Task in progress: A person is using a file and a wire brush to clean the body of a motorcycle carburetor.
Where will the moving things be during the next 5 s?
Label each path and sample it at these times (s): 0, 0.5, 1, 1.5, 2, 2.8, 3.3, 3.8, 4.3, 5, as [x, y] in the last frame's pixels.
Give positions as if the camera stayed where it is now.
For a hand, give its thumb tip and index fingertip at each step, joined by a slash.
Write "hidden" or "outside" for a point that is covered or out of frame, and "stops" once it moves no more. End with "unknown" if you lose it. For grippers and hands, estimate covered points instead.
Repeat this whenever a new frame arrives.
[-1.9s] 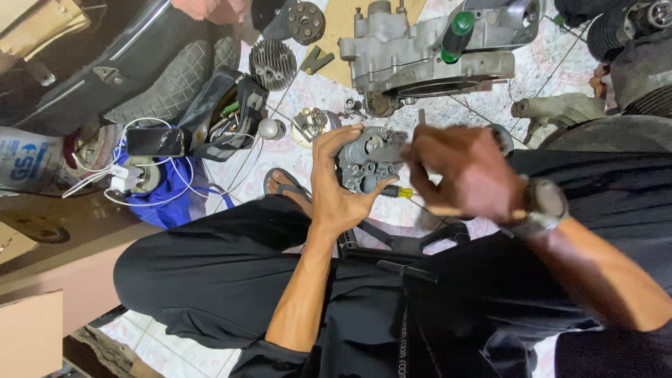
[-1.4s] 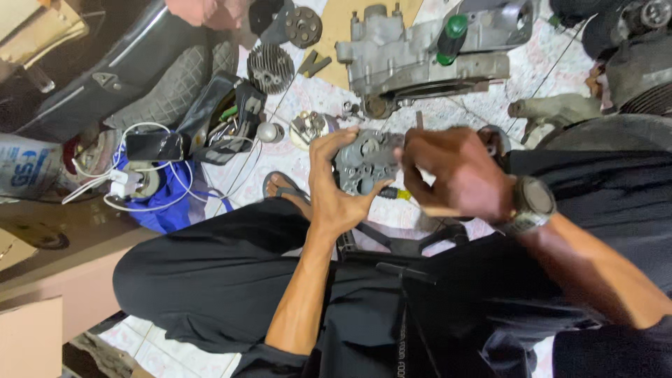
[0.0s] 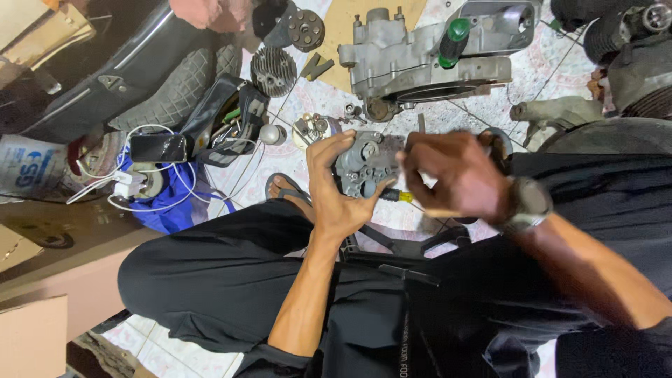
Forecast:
grey metal carburetor body: [363, 164] [364, 164] [363, 164] [367, 166] [366, 168] [369, 169] [366, 168] [370, 165] [371, 163] [379, 181]
dark-handled wire brush: [401, 155] [436, 131] [413, 161] [411, 153] [407, 155] [413, 152] [406, 159] [416, 165] [416, 169] [433, 135]
left hand: [397, 173]/[352, 140] [393, 174]/[352, 145] [390, 175]/[349, 149] [393, 176]/[356, 149] [393, 179]/[357, 149] [398, 175]/[362, 149] [395, 172]/[357, 145] [397, 166]/[363, 141] [391, 165]/[363, 144] [410, 202]/[385, 151]
right hand: [413, 161]/[414, 169] [431, 147]/[432, 141] [408, 165]/[408, 155] [412, 155]/[413, 164] [416, 152]/[410, 163] [422, 155]/[422, 168] [408, 166]/[416, 175] [403, 166]/[412, 170] [393, 170]/[402, 179] [436, 157]/[424, 157]

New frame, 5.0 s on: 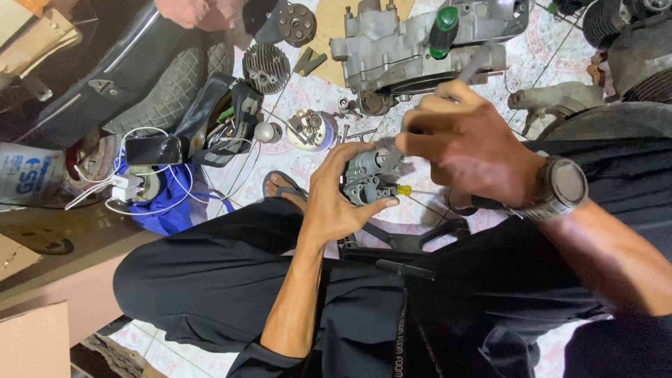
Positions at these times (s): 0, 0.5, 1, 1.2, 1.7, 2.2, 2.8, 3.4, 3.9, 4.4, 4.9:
grey metal carburetor body: [366, 177] [374, 190] [366, 179] [366, 176] [372, 193] [370, 178] [361, 171] [361, 163] [364, 166] [363, 167] [366, 162]
dark-handled wire brush: [420, 128] [389, 100] [427, 118] [428, 132] [393, 103] [433, 132] [398, 147] stops
left hand: [398, 198]/[372, 147] [395, 221]/[385, 154] [395, 200]/[372, 149] [396, 192]/[369, 146] [396, 223]/[388, 157] [382, 211]/[376, 147] [391, 190]/[364, 137] [392, 184]/[357, 133] [394, 183]/[358, 134] [393, 179]/[356, 133] [394, 172]/[356, 134]
right hand: [425, 150]/[412, 151] [407, 144]/[402, 157] [427, 151]/[419, 155] [433, 154]/[417, 154] [394, 158]/[400, 170] [432, 141]/[424, 134] [402, 151]/[410, 152] stops

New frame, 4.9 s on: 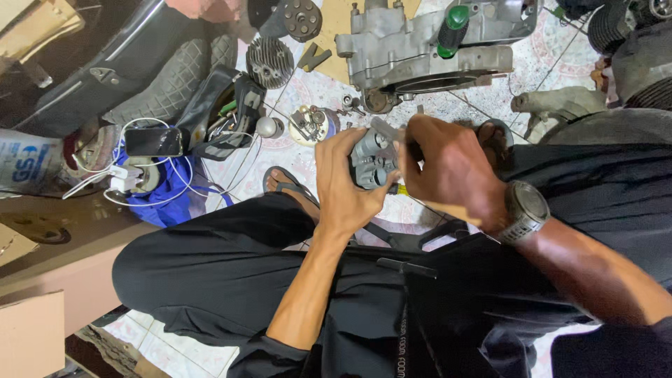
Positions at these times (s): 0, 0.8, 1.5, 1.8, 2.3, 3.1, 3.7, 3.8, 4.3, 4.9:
grey metal carburetor body: [372, 160] [367, 152] [361, 154] [364, 152] [364, 150] [360, 154] [363, 160] [359, 166] [363, 163] [361, 158]
left hand: [399, 170]/[363, 130] [392, 163]/[359, 127] [384, 163]/[354, 122] [381, 160]/[355, 123] [375, 159]/[358, 123] [382, 168]/[358, 125] [387, 179]/[360, 130] [388, 188]/[358, 134] [385, 182]/[358, 132] [383, 175]/[357, 130]
right hand: [406, 146]/[412, 153] [396, 143]/[408, 150] [383, 140]/[403, 149] [382, 139]/[401, 151] [388, 138]/[400, 147] [391, 139]/[402, 149] [394, 145]/[404, 153] [394, 149]/[407, 155] [391, 147]/[401, 154] [387, 145]/[396, 154]

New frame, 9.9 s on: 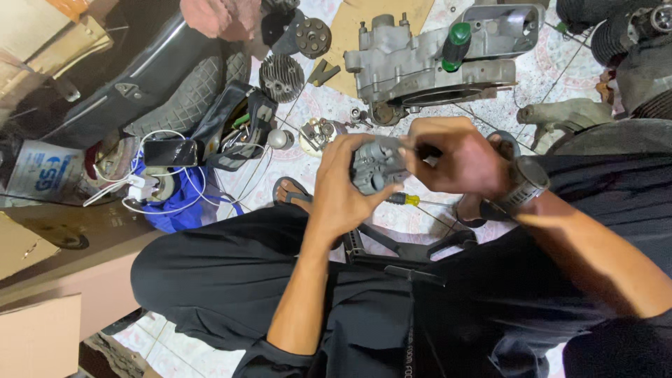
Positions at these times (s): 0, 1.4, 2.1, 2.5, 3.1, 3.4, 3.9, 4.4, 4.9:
grey metal carburetor body: [376, 166] [371, 167] [376, 159] [372, 157] [367, 163] [375, 172] [373, 180] [367, 185] [371, 178]
dark-handled wire brush: [418, 150] [413, 153] [412, 144] [408, 141] [407, 148] [432, 143] [441, 130] [445, 131] [437, 118]
left hand: [398, 189]/[372, 139] [397, 189]/[373, 136] [399, 174]/[374, 133] [398, 176]/[370, 132] [392, 189]/[368, 135] [389, 212]/[377, 149] [393, 216]/[376, 150] [394, 218]/[374, 152] [398, 208]/[375, 141]
right hand: [393, 153]/[409, 162] [398, 152]/[409, 164] [395, 149]/[406, 153] [392, 146]/[406, 154] [390, 151]/[403, 162] [419, 160]/[431, 160] [435, 142]/[437, 130] [437, 140]/[446, 132] [440, 121]/[447, 121]

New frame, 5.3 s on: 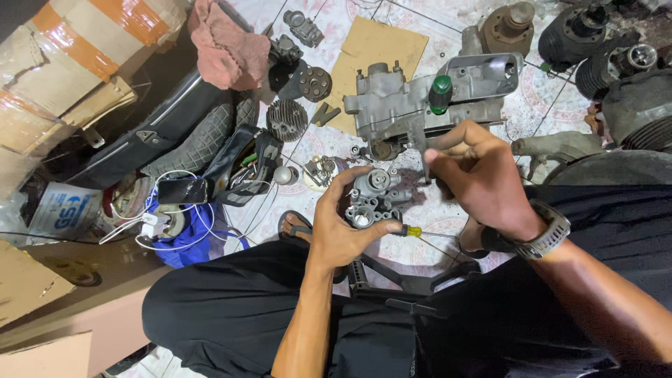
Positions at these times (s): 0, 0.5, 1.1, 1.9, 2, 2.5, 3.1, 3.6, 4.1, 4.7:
grey metal carburetor body: [374, 198] [373, 196] [368, 192] [360, 193] stops
dark-handled wire brush: [426, 153] [415, 180] [405, 182] [396, 183] [395, 171] [403, 168] [393, 186] [394, 179] [413, 166] [406, 184]
left hand: [399, 227]/[366, 169] [393, 222]/[360, 171] [395, 213]/[355, 165] [390, 216]/[346, 166] [388, 215]/[343, 165] [385, 214]/[341, 164] [385, 209]/[344, 164] [386, 208]/[344, 165] [386, 215]/[342, 166] [387, 215]/[349, 164]
right hand: [431, 156]/[431, 150] [411, 186]/[419, 189] [392, 188]/[406, 194] [397, 188]/[407, 196] [392, 175]/[404, 181] [402, 180]/[413, 183] [395, 187]/[410, 200] [397, 185]/[414, 201] [414, 175]/[422, 178] [398, 194]/[389, 178]

